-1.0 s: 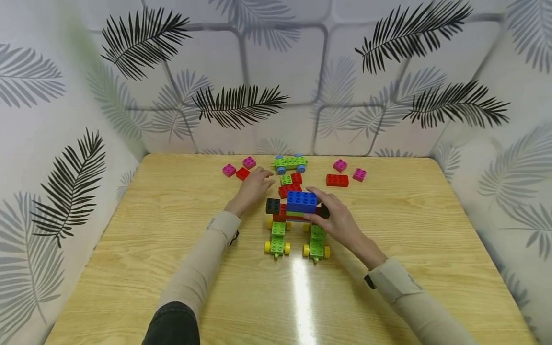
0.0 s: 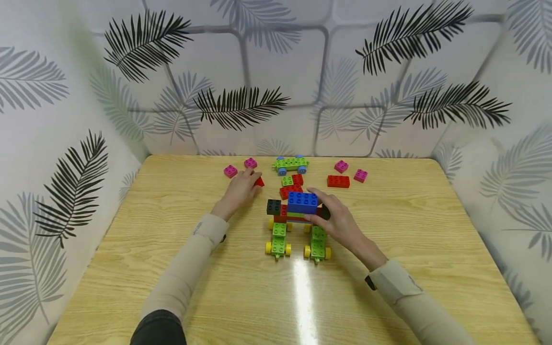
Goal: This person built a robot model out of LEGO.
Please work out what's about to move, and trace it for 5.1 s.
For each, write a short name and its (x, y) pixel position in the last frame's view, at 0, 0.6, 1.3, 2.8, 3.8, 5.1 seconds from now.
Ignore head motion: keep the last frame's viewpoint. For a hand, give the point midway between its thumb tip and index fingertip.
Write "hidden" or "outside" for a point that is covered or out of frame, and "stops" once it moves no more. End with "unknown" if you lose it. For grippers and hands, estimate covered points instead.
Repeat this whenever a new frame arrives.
red 2x4 LEGO brick: (256, 180) (279, 182) (290, 195) stops
red 2x4 LEGO brick: (338, 181) (338, 181) (338, 181) (338, 181) (339, 181) (327, 175)
left hand: (265, 179) (287, 181) (300, 195) stops
right hand: (306, 201) (306, 201) (306, 200) (305, 200) (330, 178) (319, 176)

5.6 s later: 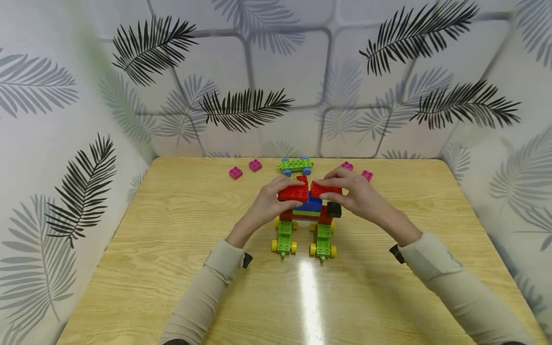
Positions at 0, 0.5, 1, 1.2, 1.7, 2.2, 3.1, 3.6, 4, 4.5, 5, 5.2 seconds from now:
red 2x4 LEGO brick: (293, 194) (293, 193) (292, 194) (292, 194) (292, 194) (291, 195) (290, 196) (278, 201) stops
red 2x4 LEGO brick: (326, 191) (323, 194) (323, 195) (323, 195) (323, 196) (322, 195) (321, 197) (311, 203) stops
left hand: (303, 193) (303, 193) (302, 193) (303, 193) (303, 193) (302, 193) (301, 196) (293, 200) stops
right hand: (318, 191) (314, 193) (313, 194) (313, 195) (313, 195) (313, 193) (312, 191) (311, 177) (295, 188) (293, 191) (297, 194) (299, 194)

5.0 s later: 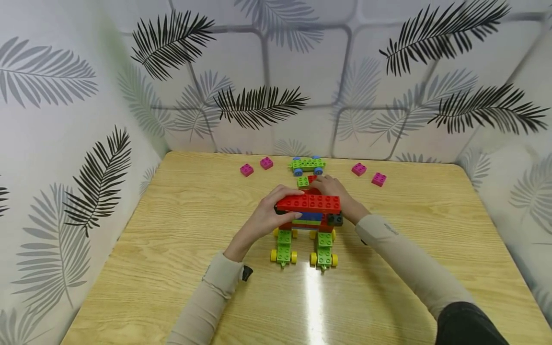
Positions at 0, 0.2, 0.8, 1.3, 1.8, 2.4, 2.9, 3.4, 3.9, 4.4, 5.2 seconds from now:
red 2x4 LEGO brick: (311, 192) (313, 192) (323, 169) (315, 189) (314, 192) stops
right hand: (307, 194) (310, 194) (318, 172) (311, 189) (309, 193) (308, 196) (310, 197) (310, 196) (308, 195) (310, 191) (360, 165)

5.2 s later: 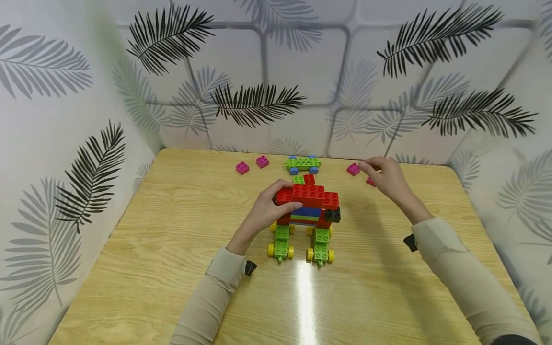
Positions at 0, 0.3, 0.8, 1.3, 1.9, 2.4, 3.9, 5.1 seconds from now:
pink 2x2 LEGO brick: (371, 181) (371, 181) (371, 180) (372, 179) (360, 180) (343, 192) (340, 197) (340, 199)
right hand: (355, 165) (360, 170) (359, 175) (360, 179) (351, 179) (335, 190) (330, 197) (347, 165)

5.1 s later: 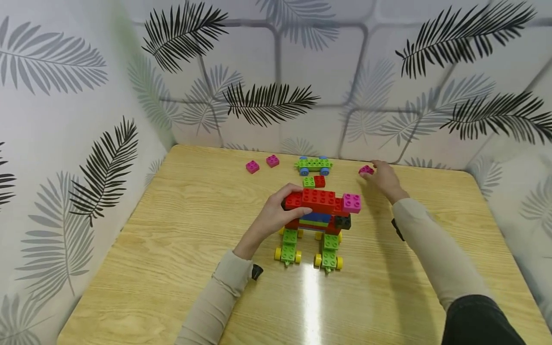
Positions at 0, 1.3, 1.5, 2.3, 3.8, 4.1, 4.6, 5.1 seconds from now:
pink 2x2 LEGO brick: (366, 172) (363, 176) (375, 179) (364, 197) (363, 198) (363, 198) (364, 196) hidden
right hand: (359, 168) (357, 174) (365, 180) (355, 196) (350, 197) (349, 197) (349, 194) (334, 194)

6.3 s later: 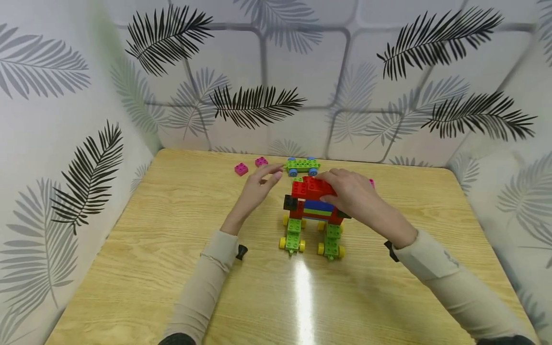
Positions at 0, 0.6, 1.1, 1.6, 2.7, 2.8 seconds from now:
pink 2x2 LEGO brick: (241, 169) (241, 169) (246, 172) (271, 174) (295, 185) (295, 185)
left hand: (284, 170) (245, 167) (253, 171) (276, 173) (297, 185) (298, 186)

